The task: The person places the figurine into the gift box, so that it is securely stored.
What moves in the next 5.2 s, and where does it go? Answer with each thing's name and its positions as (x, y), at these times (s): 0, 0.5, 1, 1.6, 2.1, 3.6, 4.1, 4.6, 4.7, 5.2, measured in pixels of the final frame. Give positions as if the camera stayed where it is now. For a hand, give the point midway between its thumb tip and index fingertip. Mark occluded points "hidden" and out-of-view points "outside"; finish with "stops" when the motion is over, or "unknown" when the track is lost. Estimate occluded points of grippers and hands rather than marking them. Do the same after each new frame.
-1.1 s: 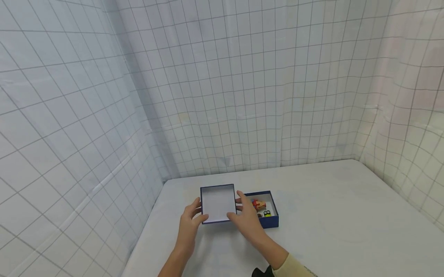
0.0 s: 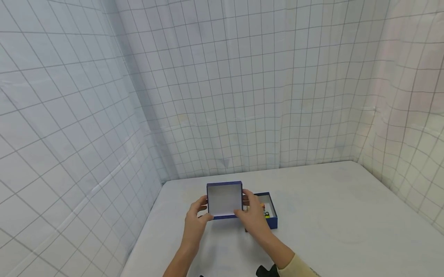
blue gift box lid: (225, 200) (227, 199) (232, 195) (238, 194) (245, 196) (257, 203) (258, 205) (259, 208) stops
left hand: (203, 205) (203, 203) (207, 201) (214, 201) (220, 204) (235, 209) (236, 209) stops
right hand: (232, 199) (235, 197) (239, 194) (246, 195) (255, 197) (267, 202) (267, 205) (267, 207) stops

